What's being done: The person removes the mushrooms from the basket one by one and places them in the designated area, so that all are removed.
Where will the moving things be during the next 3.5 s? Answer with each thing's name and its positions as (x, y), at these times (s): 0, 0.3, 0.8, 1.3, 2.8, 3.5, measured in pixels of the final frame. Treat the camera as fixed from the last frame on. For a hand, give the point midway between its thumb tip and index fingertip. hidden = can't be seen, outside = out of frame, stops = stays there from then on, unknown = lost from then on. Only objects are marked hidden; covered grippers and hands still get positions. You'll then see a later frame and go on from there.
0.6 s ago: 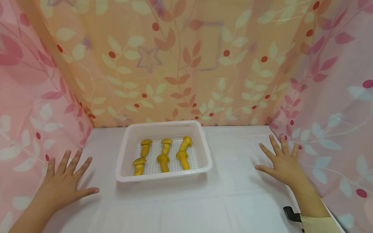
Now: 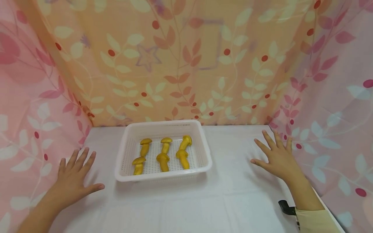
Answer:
left hand: (97, 170) (99, 168) (101, 161) (109, 161) (120, 167) (120, 168)
right hand: (254, 151) (251, 149) (244, 142) (235, 135) (166, 117) (145, 132)

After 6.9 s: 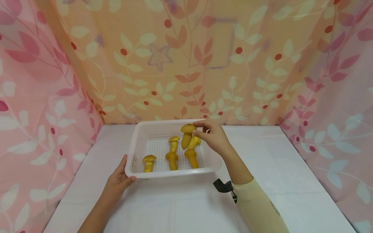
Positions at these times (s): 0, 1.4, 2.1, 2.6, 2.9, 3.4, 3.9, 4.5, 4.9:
yellow mushroom: (187, 135) (230, 138) (231, 146) (230, 149) stops
right hand: (192, 129) (234, 132) (234, 140) (233, 143) (233, 143) (232, 143) (235, 142) (236, 132) (230, 119)

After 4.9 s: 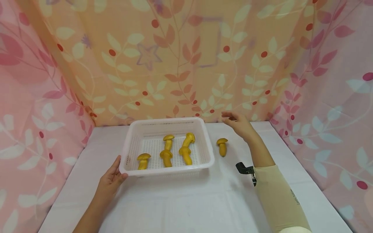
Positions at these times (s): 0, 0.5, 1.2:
right hand: (221, 116) (197, 109) (171, 121)

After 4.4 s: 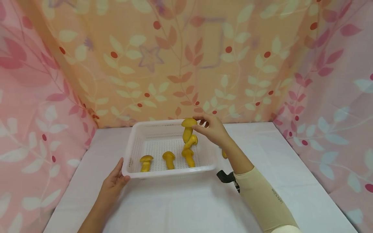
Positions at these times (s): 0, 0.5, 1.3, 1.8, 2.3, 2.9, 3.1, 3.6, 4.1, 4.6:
yellow mushroom: (188, 129) (205, 138) (222, 139) (234, 139) (244, 140) (245, 144) stops
right hand: (192, 123) (209, 133) (228, 132) (238, 132) (248, 133) (249, 137) (247, 138) (245, 139) (244, 139) (248, 137)

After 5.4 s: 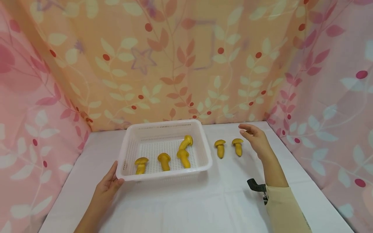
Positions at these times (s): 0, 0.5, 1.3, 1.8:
right hand: (240, 128) (225, 118) (197, 109) (187, 112)

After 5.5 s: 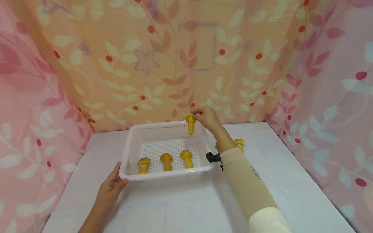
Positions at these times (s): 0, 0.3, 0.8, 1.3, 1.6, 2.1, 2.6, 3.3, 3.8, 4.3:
yellow mushroom: (191, 123) (195, 120) (209, 125) (227, 132) (239, 135) (253, 139) (257, 141) (258, 144) stops
right hand: (191, 115) (196, 111) (210, 115) (229, 123) (242, 127) (256, 131) (259, 133) (259, 136) stops

